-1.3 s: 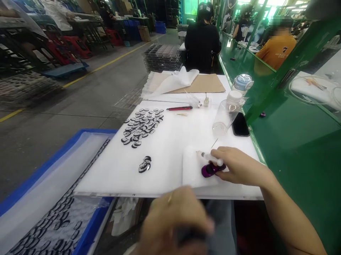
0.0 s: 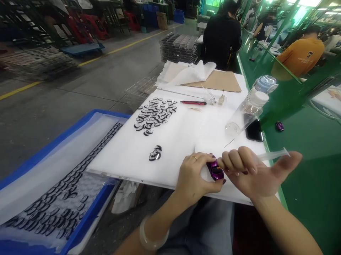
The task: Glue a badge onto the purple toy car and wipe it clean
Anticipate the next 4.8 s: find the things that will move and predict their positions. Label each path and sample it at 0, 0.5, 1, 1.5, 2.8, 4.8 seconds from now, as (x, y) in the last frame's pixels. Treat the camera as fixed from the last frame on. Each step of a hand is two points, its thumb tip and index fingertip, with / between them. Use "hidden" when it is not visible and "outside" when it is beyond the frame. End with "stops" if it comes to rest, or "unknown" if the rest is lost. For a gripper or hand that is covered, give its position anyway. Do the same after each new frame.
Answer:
clear glue syringe: (261, 158) (258, 161) (260, 163) (261, 170) hidden (217, 144)
left hand: (218, 178)/(216, 164) (219, 177)/(215, 162) (220, 178)/(215, 162) (219, 177)/(216, 162) (221, 179)/(216, 164) (166, 161)/(170, 158)
right hand: (298, 153)/(254, 174) (279, 151)/(252, 170) (283, 154)/(251, 170) (291, 165)/(252, 178) unknown

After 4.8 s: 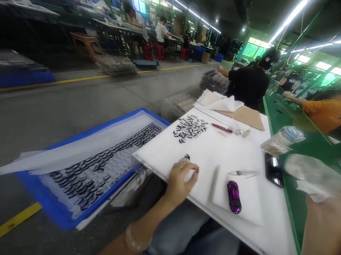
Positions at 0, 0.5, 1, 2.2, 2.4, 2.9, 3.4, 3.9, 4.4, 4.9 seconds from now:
white wiping cloth: hidden (305, 193) (291, 192) (316, 213) (265, 219) (256, 213) (249, 207) (248, 204) stops
clear plastic bottle with white cap: hidden (328, 178) (313, 183) (275, 162) stops
small black badge: hidden hidden hidden (230, 192) (238, 200) (248, 214) (237, 202) (235, 202) stops
left hand: (195, 172)/(199, 171) (190, 157)/(193, 157) (197, 165)/(202, 170) (230, 192)/(232, 187) (240, 203)/(242, 197) (252, 214)/(251, 210) (234, 201)/(240, 196) (235, 204)/(238, 194) (231, 199)/(236, 192) (232, 207)/(238, 190)

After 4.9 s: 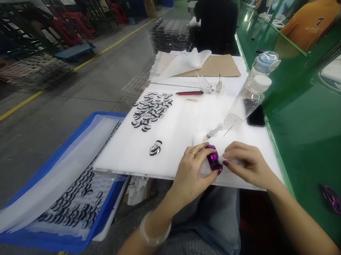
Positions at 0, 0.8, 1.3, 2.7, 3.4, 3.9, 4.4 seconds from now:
purple toy car: (214, 159) (214, 160) (212, 160) (326, 226) stops
purple toy car: (331, 198) (331, 198) (331, 198) (220, 161) (211, 172) (214, 167) (213, 166)
clear glue syringe: (214, 131) (214, 131) (214, 131) (214, 131) (235, 138) (270, 154) (263, 156)
white wiping cloth: (223, 160) (228, 159) (242, 141) stops
left hand: (213, 168)/(215, 151) (214, 169)/(216, 153) (206, 157)/(212, 150) unknown
right hand: (226, 159)/(221, 161) (226, 156)/(228, 160) (219, 156)/(227, 159) (241, 167)/(236, 159) (223, 140)/(216, 139) (332, 138)/(271, 172) (307, 146)/(260, 167)

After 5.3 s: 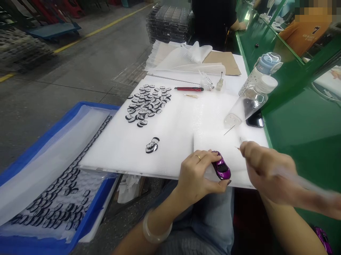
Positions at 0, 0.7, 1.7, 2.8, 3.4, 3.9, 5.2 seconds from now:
purple toy car: (221, 166) (221, 166) (221, 167) (217, 167) (218, 168) (216, 157) (216, 157)
clear glue syringe: hidden (275, 169) hidden (230, 141) stops
white wiping cloth: (245, 140) (245, 140) hidden (252, 161) (271, 161) (257, 177) (297, 148)
left hand: (226, 176)/(223, 159) (230, 175)/(219, 156) (227, 178)/(219, 159) (220, 182)/(218, 158) (220, 182)/(219, 158) (237, 180)/(233, 165) (154, 138)/(159, 136)

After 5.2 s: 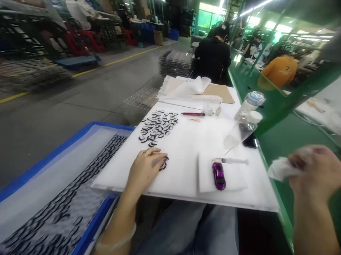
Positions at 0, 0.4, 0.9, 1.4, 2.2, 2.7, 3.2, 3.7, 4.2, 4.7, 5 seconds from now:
white wiping cloth: (285, 167) (248, 125) (264, 150) (265, 152) (240, 172) (218, 190) (213, 194) (223, 180) (222, 179) (224, 181) (231, 177)
clear plastic bottle with white cap: (243, 130) (241, 133) (277, 134) (268, 135) (245, 131) stops
small black badge: hidden hidden hidden (181, 171) (198, 174) (228, 196) (226, 197) (222, 181) stops
left hand: (164, 157)/(167, 155) (166, 160)/(168, 159) (175, 169)/(184, 172) (183, 173)/(181, 172) (201, 174)/(203, 168) (227, 194)/(231, 189) (231, 196)/(231, 190) (220, 182)/(222, 176) (223, 184)/(224, 175) (218, 178)/(223, 174) (220, 186)/(226, 168)
right hand: (308, 149)/(307, 154) (250, 121)/(257, 114) (279, 139)/(281, 137) (286, 138)/(282, 139) unknown

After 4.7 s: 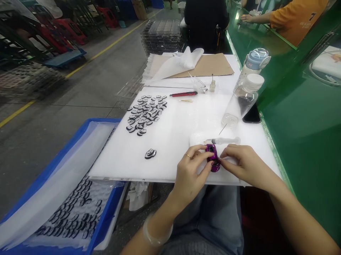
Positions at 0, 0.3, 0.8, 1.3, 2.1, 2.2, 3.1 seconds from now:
purple toy car: (213, 157) (212, 158) (212, 158) (211, 156) (213, 158) (212, 157) (302, 188)
white wiping cloth: (226, 160) (233, 156) (219, 158) (210, 155) (249, 142) (255, 138) (255, 138)
left hand: (210, 160)/(214, 155) (213, 167)/(217, 148) (211, 169)/(214, 147) (211, 168)/(212, 147) (213, 169)/(216, 159) (209, 169)/(210, 159) (201, 169)/(198, 157)
right hand: (220, 159)/(218, 163) (225, 158)/(224, 161) (214, 158)/(214, 160) (212, 156)/(209, 157) (242, 139)/(246, 143) (228, 148)/(237, 157) (305, 172)/(308, 180)

